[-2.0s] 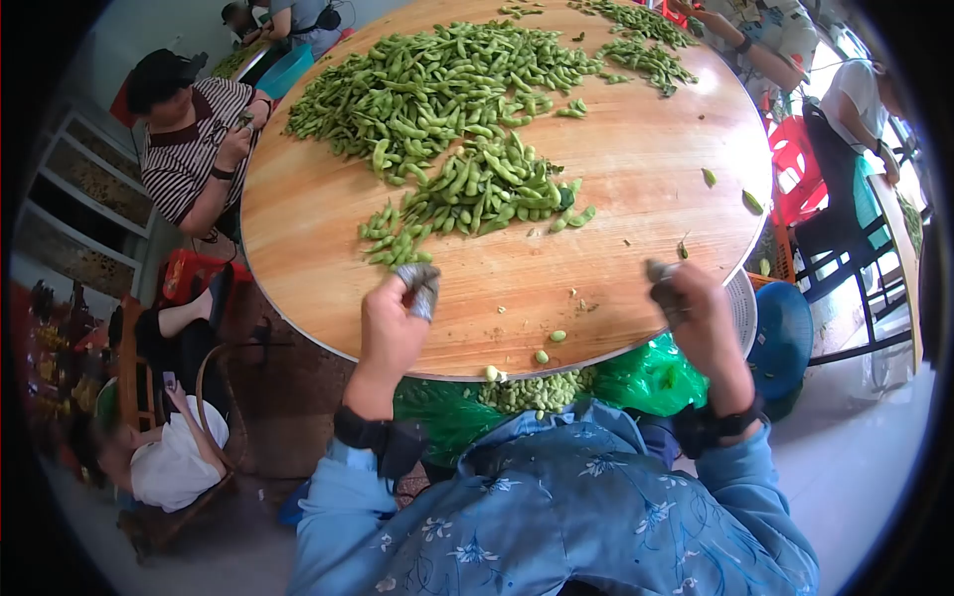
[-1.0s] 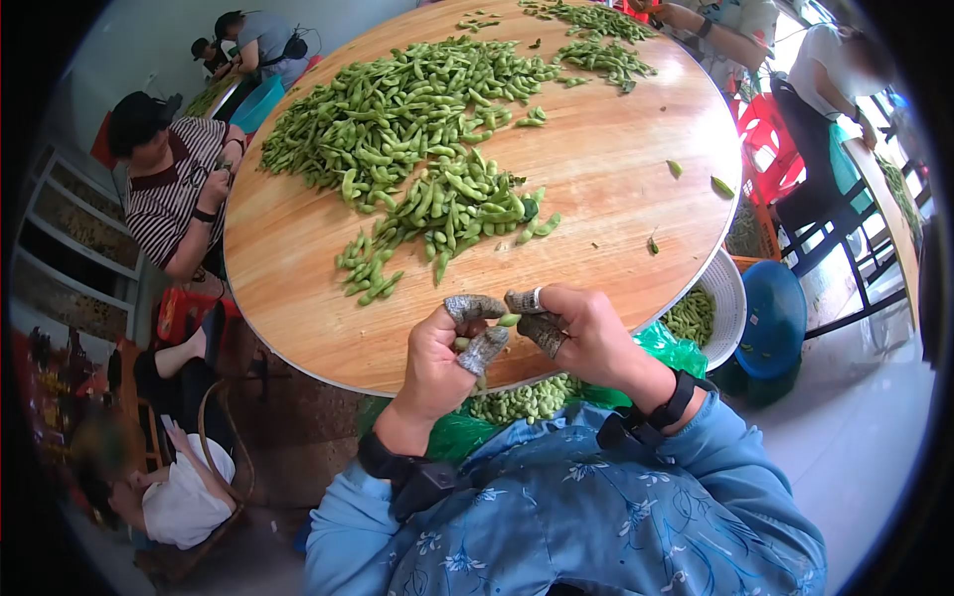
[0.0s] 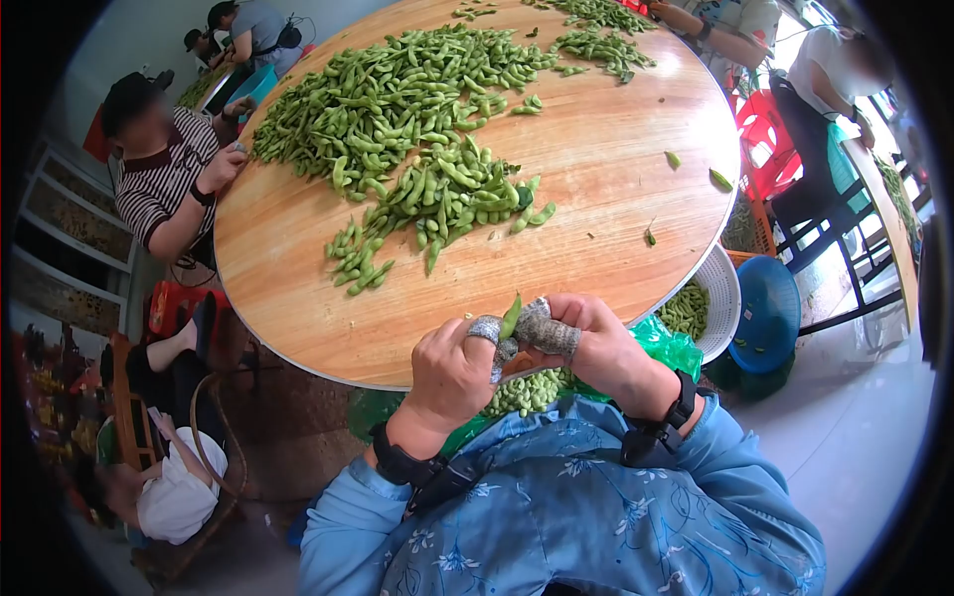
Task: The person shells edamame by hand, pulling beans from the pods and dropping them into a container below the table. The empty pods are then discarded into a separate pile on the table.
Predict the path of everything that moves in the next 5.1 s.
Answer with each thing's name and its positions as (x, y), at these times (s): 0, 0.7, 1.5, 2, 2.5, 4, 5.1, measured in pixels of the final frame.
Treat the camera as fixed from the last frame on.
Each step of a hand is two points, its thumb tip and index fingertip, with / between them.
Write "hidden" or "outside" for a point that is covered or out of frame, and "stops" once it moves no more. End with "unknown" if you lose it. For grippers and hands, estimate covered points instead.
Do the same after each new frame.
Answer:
green edamame pod: (510, 317) (499, 326) (577, 301) (680, 248) stops
green edamame pod: hidden hidden hidden hidden (491, 307) (507, 329) (671, 238)
left hand: (489, 348)/(491, 333) (488, 328)/(494, 331) (496, 376)/(510, 353) (440, 249)/(422, 243) (474, 308)/(470, 295) (491, 330)/(500, 335) (417, 305)/(412, 286)
right hand: (529, 325)/(515, 335) (513, 342)/(501, 339) (592, 312)/(588, 298) (680, 281)/(679, 261) (506, 314)/(497, 306) (519, 348)/(516, 344) (729, 263)/(729, 247)

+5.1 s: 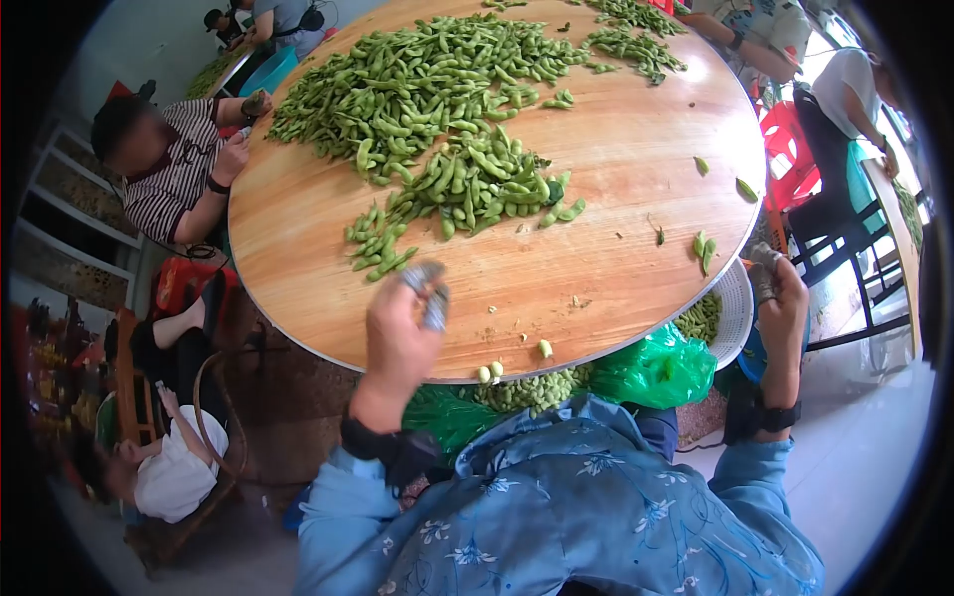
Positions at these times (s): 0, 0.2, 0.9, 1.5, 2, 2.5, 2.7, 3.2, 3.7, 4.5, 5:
green edamame pod: hidden (411, 252) (529, 313) (546, 319) (536, 322) (532, 318) (529, 324) (509, 317) (499, 318) (660, 255) hidden
left hand: (442, 295)/(438, 275) (406, 253)/(403, 239) (508, 322)/(508, 302) (520, 347)/(522, 331) (533, 345)/(524, 335) (527, 345)/(511, 334) (523, 343)/(512, 329) (489, 307)/(511, 314) (504, 328)/(519, 323) (512, 356)/(518, 345) (414, 271)/(409, 257)
right hand: (752, 273)/(753, 258) (698, 280)/(698, 265) (547, 330)/(541, 313) (568, 323)/(550, 329) (552, 323)/(538, 329) (546, 327)/(537, 330) (538, 323)/(528, 331) (531, 332)/(527, 323) (535, 345)/(544, 332) (675, 261)/(674, 246) (634, 290)/(627, 270)

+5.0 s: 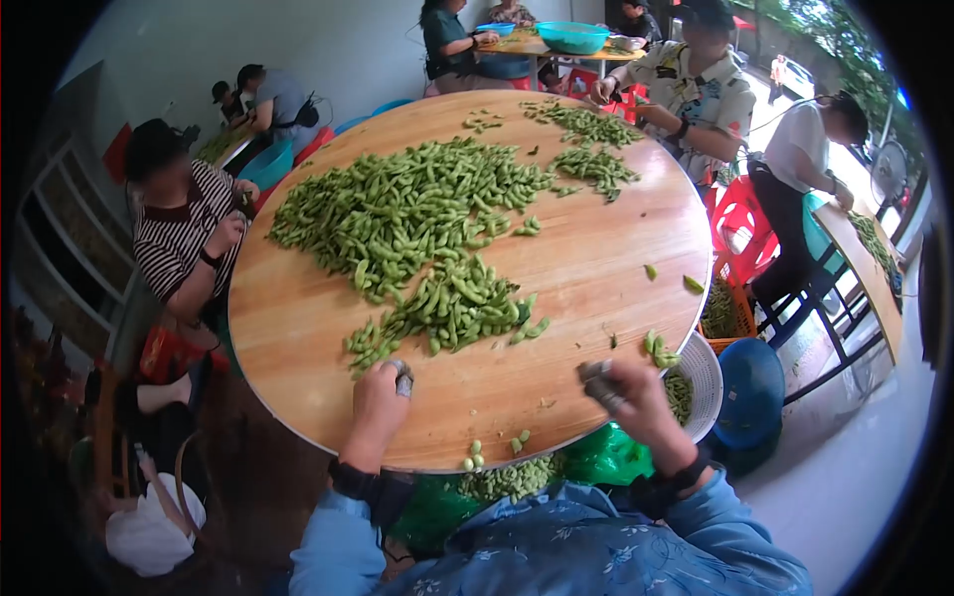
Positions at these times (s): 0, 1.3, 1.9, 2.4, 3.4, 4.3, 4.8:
green edamame pod: hidden (500, 412) (501, 424) (495, 431) hidden hidden hidden
green edamame pod: hidden hidden hidden hidden (392, 378) (492, 410) (492, 420)
left hand: (406, 379)/(402, 368) (485, 440)/(491, 423) (492, 439)/(487, 428) (492, 429)/(491, 419) (380, 393)/(376, 382) (470, 435)/(475, 415) (475, 442)/(471, 425)
right hand: (587, 388)/(581, 373) (515, 415)/(504, 422) (511, 424)/(503, 426) (520, 447)/(524, 439) (510, 425)/(509, 418) (507, 408)/(497, 415) (512, 413)/(504, 423)

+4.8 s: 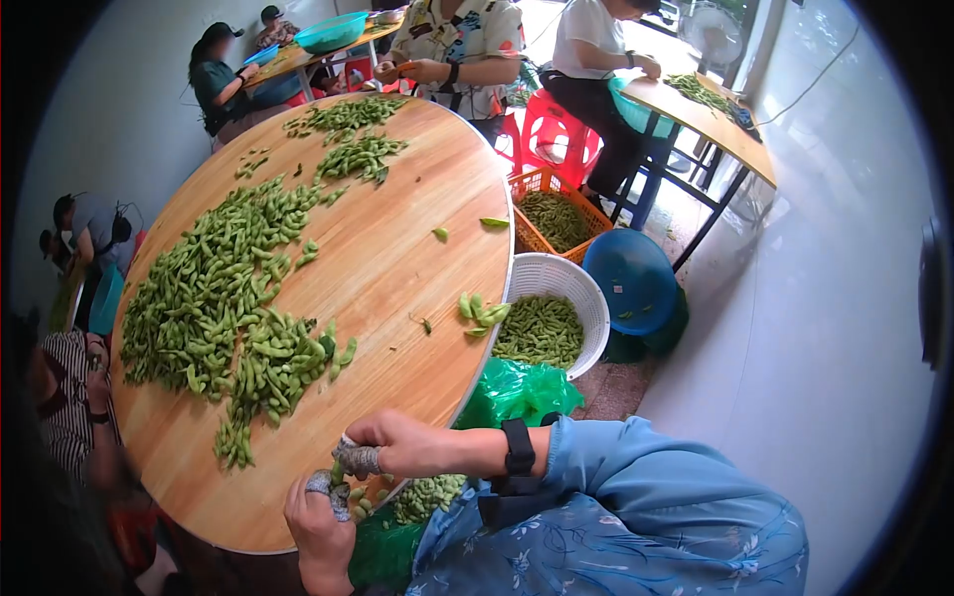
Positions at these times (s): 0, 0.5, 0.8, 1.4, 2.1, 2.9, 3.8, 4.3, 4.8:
green edamame pod: (338, 471) (333, 463) (342, 458) (342, 460) (325, 464) (342, 453) (350, 454) (339, 466) (345, 461)
left hand: (342, 494)/(328, 482) (321, 475)/(331, 478) (333, 477)/(339, 475) (337, 478)/(340, 474) (321, 472)/(329, 467) (344, 479)/(335, 472) (354, 487)/(346, 482) (327, 468)/(340, 458) (343, 475)/(350, 457)
right hand: (343, 460)/(347, 469) (339, 464)/(335, 463) (340, 459)/(337, 457) (338, 470)/(334, 469) (349, 477)/(340, 465) (336, 460)/(339, 467) (348, 474)/(343, 474) (359, 475)/(352, 468) (368, 473)/(356, 467)

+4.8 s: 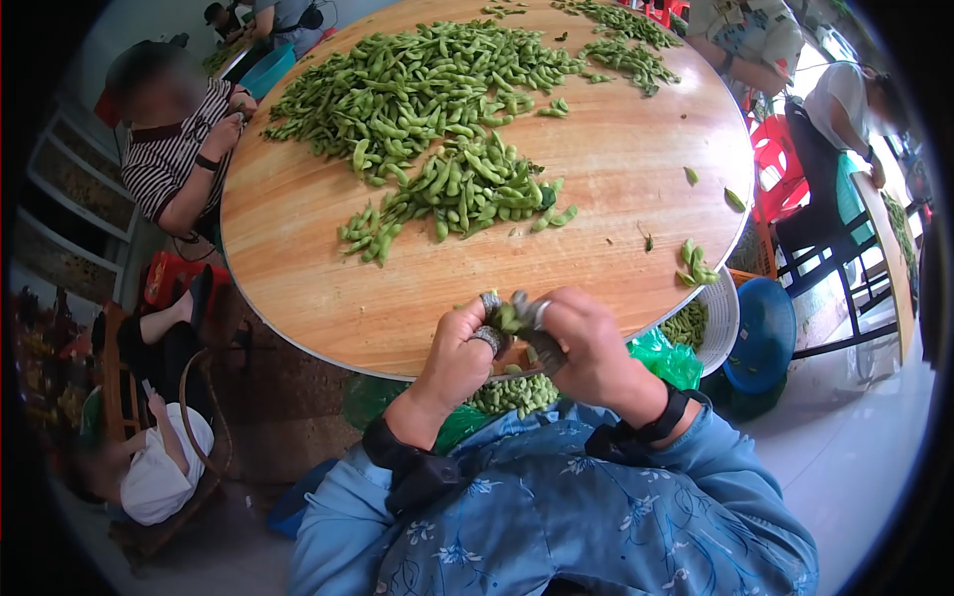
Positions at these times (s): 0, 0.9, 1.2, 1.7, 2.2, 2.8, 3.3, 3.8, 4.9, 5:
green edamame pod: (507, 317) (679, 229) stops
green edamame pod: hidden hidden hidden (478, 307) (519, 308) (519, 307) (522, 319) (532, 328) (533, 313) (527, 314)
left hand: (497, 329)/(518, 316) (483, 350)/(481, 338) (393, 247)/(383, 236) (460, 310)/(463, 307) (511, 327)/(509, 316) (489, 301)/(498, 281) (511, 345)/(516, 332) (504, 363)/(509, 333) (518, 333)/(522, 330) (510, 342)/(508, 331)
right hand: (535, 343)/(536, 330) (740, 267)/(740, 246) (666, 297)/(658, 278) (517, 328)/(506, 317) (532, 312)/(521, 313) (538, 333)/(542, 322) (550, 332)/(542, 308) (557, 321)/(535, 328) (555, 309)/(541, 302) (550, 312)/(538, 309)

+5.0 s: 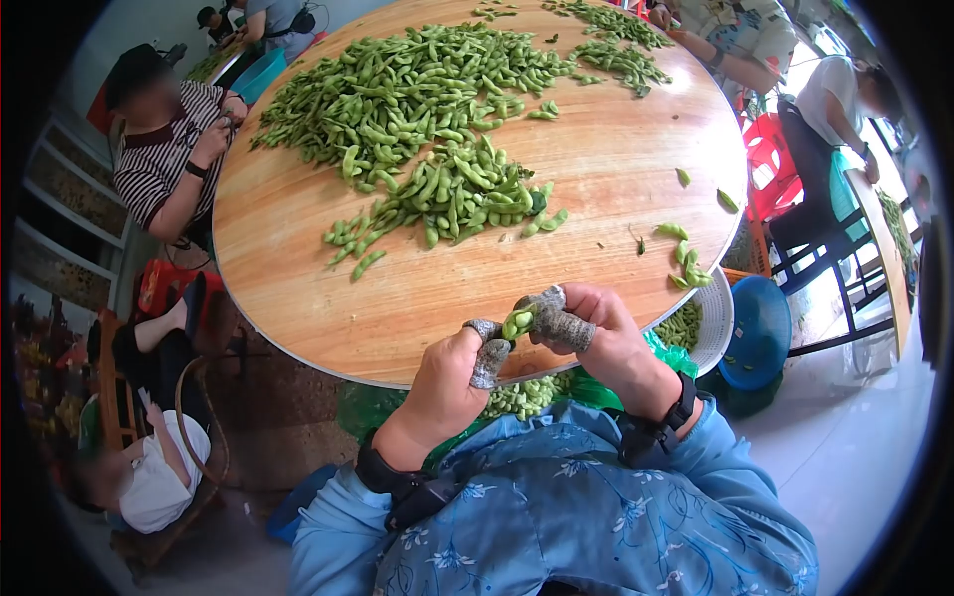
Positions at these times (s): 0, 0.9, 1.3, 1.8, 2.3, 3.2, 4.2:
green edamame pod: (517, 322) (514, 316) (514, 315) (495, 330) (496, 321) (528, 333) hidden
left hand: (500, 350)/(498, 338) (503, 345)/(507, 335) (493, 352)/(490, 345) (482, 322)/(500, 325) (491, 328)/(508, 323) (533, 360)/(541, 349) (512, 384)/(528, 369)
right hand: (540, 320)/(528, 316) (528, 326)/(513, 313) (521, 341)/(508, 337) (511, 350)/(512, 340) (525, 341)/(527, 328) (555, 338)/(538, 340) (694, 356)/(698, 348)

